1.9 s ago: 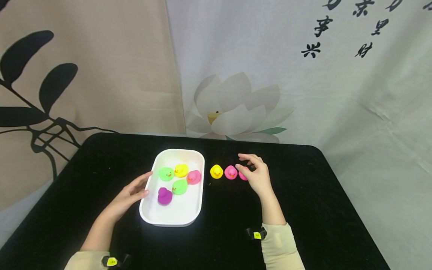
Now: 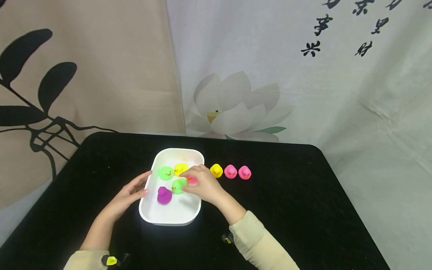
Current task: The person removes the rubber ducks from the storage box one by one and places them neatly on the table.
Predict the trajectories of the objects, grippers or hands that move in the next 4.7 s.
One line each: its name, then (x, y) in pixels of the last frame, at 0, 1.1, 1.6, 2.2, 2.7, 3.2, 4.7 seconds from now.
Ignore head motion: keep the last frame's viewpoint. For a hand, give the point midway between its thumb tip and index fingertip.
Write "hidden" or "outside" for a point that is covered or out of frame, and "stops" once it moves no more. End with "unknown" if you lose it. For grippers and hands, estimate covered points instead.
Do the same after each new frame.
green rubber duck: (179, 186) (179, 185) (179, 185) (179, 183) (180, 181) (189, 178) (235, 165)
right hand: (177, 182) (172, 185) (172, 185) (172, 183) (174, 181) (184, 179) (233, 168)

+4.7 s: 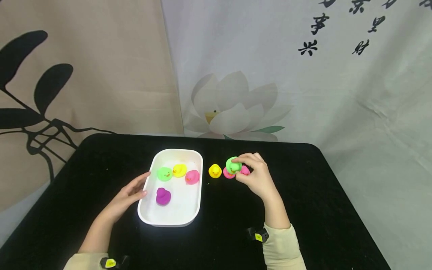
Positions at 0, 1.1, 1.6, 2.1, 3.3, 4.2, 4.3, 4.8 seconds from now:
green rubber duck: (234, 165) (256, 164) (260, 167) (259, 170) (257, 173) stops
right hand: (231, 168) (254, 165) (257, 167) (256, 170) (255, 172) (252, 165) (250, 164) (240, 160)

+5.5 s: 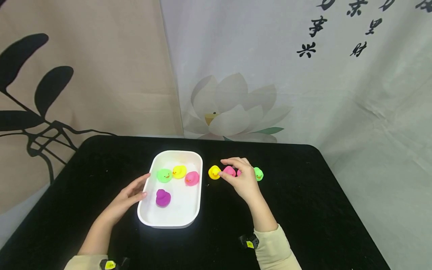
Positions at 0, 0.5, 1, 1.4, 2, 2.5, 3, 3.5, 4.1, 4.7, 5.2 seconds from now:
pink rubber duck: (192, 178) (192, 178) (192, 178) (193, 179) (192, 179) (192, 179) (192, 179) (191, 175) (195, 172) (210, 169) (225, 167)
right hand: (217, 167) (199, 175) (188, 177) (186, 177) (185, 177) (185, 177) (185, 176) (185, 172) (189, 171) (203, 169) (220, 168)

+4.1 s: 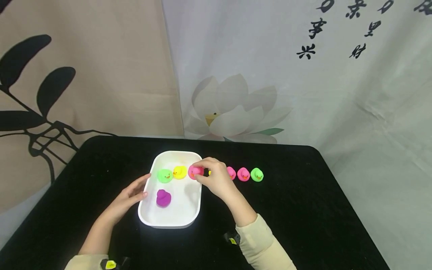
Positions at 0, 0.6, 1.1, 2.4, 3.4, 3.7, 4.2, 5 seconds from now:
pink rubber duck: (196, 172) (210, 169) (225, 167) (258, 170) (271, 173) stops
right hand: (189, 171) (204, 170) (220, 169) (255, 172) (267, 173) stops

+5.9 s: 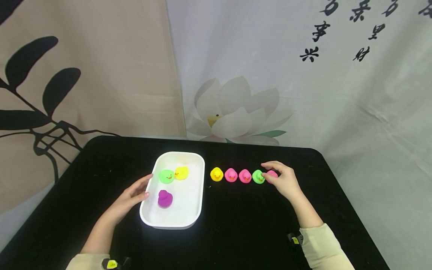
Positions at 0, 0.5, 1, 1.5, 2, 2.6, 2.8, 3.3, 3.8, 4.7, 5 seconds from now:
right hand: (258, 169) (237, 172) (213, 175) (191, 182) (177, 186) (165, 189) (163, 190) (159, 192) (157, 194) stops

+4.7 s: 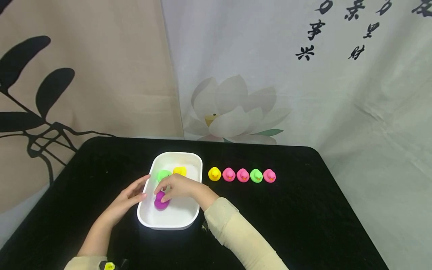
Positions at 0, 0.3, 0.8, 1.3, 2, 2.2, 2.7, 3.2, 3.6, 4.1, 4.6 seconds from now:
purple rubber duck: (161, 201) (161, 199) (164, 194) (171, 187) (185, 176) (191, 173) (211, 167) (231, 163) (245, 162) (264, 163) (279, 168)
right hand: (154, 198) (155, 196) (158, 190) (166, 183) (182, 173) (188, 170) (207, 164) (227, 160) (242, 160) (261, 161) (277, 166)

